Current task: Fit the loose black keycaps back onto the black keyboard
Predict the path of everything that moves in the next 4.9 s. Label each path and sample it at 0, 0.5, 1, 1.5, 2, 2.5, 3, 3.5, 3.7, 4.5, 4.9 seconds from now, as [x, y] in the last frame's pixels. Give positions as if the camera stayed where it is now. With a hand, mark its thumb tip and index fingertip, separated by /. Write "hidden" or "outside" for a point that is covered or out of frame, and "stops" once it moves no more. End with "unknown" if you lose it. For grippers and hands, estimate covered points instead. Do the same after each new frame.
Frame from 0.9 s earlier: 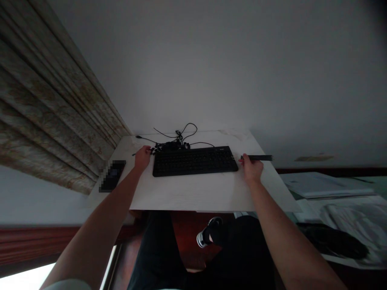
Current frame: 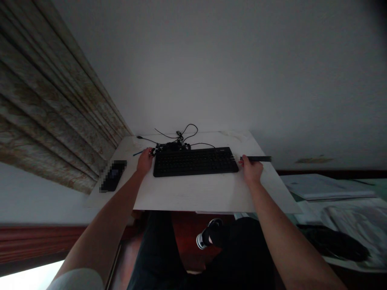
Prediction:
black-handled keycap puller: [256, 159] [257, 159] [260, 159] [213, 146] [202, 146] [200, 146] [203, 149] [201, 150] [200, 150] [258, 157] [259, 162]
left hand: [151, 157]/[153, 150] [177, 156]/[182, 150] [193, 165]/[196, 158] [195, 165]/[195, 155] [192, 164]/[195, 156] [193, 163]/[195, 161] [195, 164]/[196, 161] [197, 162]/[196, 161] [197, 162]/[196, 161] [195, 162]/[197, 162] [196, 164]/[199, 163]
right hand: [244, 156]/[241, 162] [244, 156]/[241, 161] [245, 155]/[245, 158] [201, 152]/[203, 154] [195, 155]/[198, 159] [195, 156]/[196, 158] [196, 156]/[195, 157] [194, 157]/[193, 157] [194, 157]/[194, 158] [242, 155]/[244, 157] [243, 160]/[245, 161]

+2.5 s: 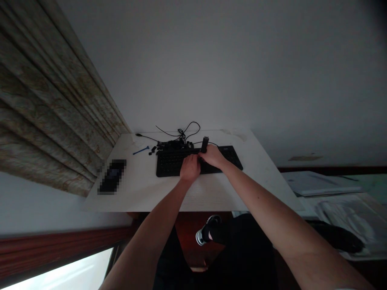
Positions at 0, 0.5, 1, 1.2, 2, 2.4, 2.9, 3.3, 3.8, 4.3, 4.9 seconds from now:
black-handled keycap puller: [204, 145] [209, 147] [206, 149] [206, 149] [265, 156] [266, 161] [250, 158] [235, 154] [227, 148] [213, 146] [206, 145]
right hand: [200, 155]/[201, 157] [201, 155]/[199, 156] [199, 156]/[198, 156] [199, 156]/[198, 156] [249, 154]/[250, 156] [250, 159]/[250, 160] [234, 156]/[235, 158] [222, 154]/[223, 155] [214, 152]/[215, 152] [204, 152]/[206, 156] [200, 153]/[204, 154]

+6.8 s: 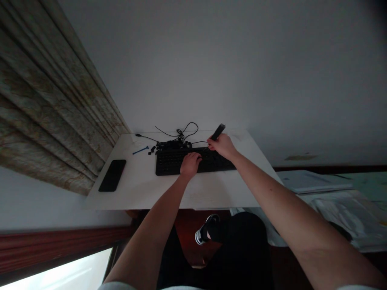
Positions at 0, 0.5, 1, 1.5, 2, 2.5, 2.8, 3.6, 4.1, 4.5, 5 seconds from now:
black-handled keycap puller: [216, 135] [252, 158] [250, 158] [250, 158] [249, 154] [220, 145] [217, 146] [215, 133] [257, 149] [255, 158] [254, 158]
left hand: [201, 160]/[201, 159] [198, 159]/[201, 156] [181, 146]/[183, 145] [205, 157]/[209, 154] [206, 162]/[208, 157] [209, 162]/[209, 156] [206, 160]/[207, 158] [209, 160]/[209, 160] [206, 159]/[207, 157] [205, 155]/[206, 154] [181, 142]/[180, 139]
right hand: [207, 141]/[207, 142] [241, 154]/[239, 158] [239, 155]/[238, 159] [239, 155]/[238, 159] [236, 152]/[237, 155] [211, 152]/[213, 156] [210, 153]/[210, 155] [208, 142]/[210, 145] [243, 148]/[242, 152] [243, 155]/[241, 160] [243, 155]/[241, 160]

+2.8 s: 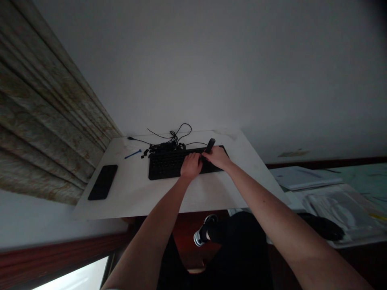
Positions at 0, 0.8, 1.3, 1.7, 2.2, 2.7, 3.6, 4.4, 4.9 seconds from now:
black-handled keycap puller: [210, 147] [207, 133] [250, 148] [248, 157] [247, 157] [247, 157] [226, 147] [217, 146] [218, 148]
left hand: [200, 162]/[201, 159] [203, 161]/[203, 161] [199, 160]/[201, 158] [198, 157]/[199, 155] [174, 144]/[173, 141] [197, 154]/[199, 151] [209, 162]/[210, 156] [210, 161]/[211, 159] [212, 160]/[212, 159]
right hand: [203, 154]/[204, 156] [201, 143]/[202, 146] [236, 148]/[236, 152] [237, 155]/[235, 159] [237, 155]/[235, 160] [237, 155]/[235, 160] [216, 151]/[218, 155] [212, 154]/[211, 156] [212, 155]/[211, 155]

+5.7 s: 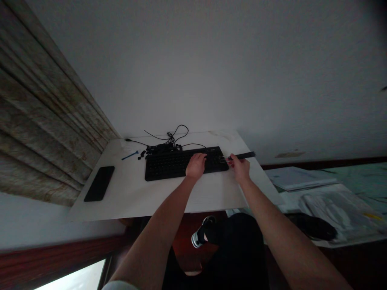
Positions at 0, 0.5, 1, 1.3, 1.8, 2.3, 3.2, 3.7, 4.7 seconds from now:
black-handled keycap puller: [242, 156] [240, 159] [239, 159] [239, 158] [242, 158] [222, 146] [220, 147] [217, 143] [217, 149]
small black keycap: [206, 157] [196, 152] [187, 146] stops
left hand: [205, 160]/[207, 156] [195, 153]/[197, 150] [187, 148]/[188, 146] [197, 154]/[201, 149] [212, 162]/[212, 157] stops
right hand: [231, 154]/[230, 158] [229, 157]/[229, 163] [229, 157]/[228, 162] [229, 157]/[228, 161] [232, 155]/[231, 159] [214, 152]/[216, 156] [212, 154]/[212, 154] [209, 152]/[211, 154] [212, 155]/[210, 155]

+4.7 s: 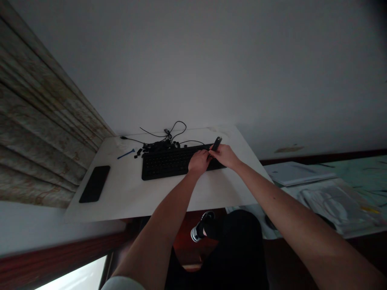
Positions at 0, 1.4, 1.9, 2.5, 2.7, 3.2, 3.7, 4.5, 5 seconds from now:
black-handled keycap puller: [215, 146] [213, 144] [242, 152] [241, 152] [240, 152] [241, 152] [235, 148] [220, 141] [224, 142]
left hand: [210, 158]/[210, 156] [210, 156]/[209, 154] [208, 155]/[209, 156] [172, 145]/[174, 147] [168, 145]/[170, 146] [210, 158]/[212, 155] [214, 161]/[213, 154] [214, 158]/[212, 156] [216, 158]/[215, 156]
right hand: [210, 152]/[209, 152] [208, 151]/[209, 150] [230, 151]/[229, 154] [230, 151]/[229, 156] [230, 151]/[228, 155] [231, 151]/[229, 155] [224, 148]/[224, 150] [211, 150]/[215, 149] [214, 150]/[214, 150]

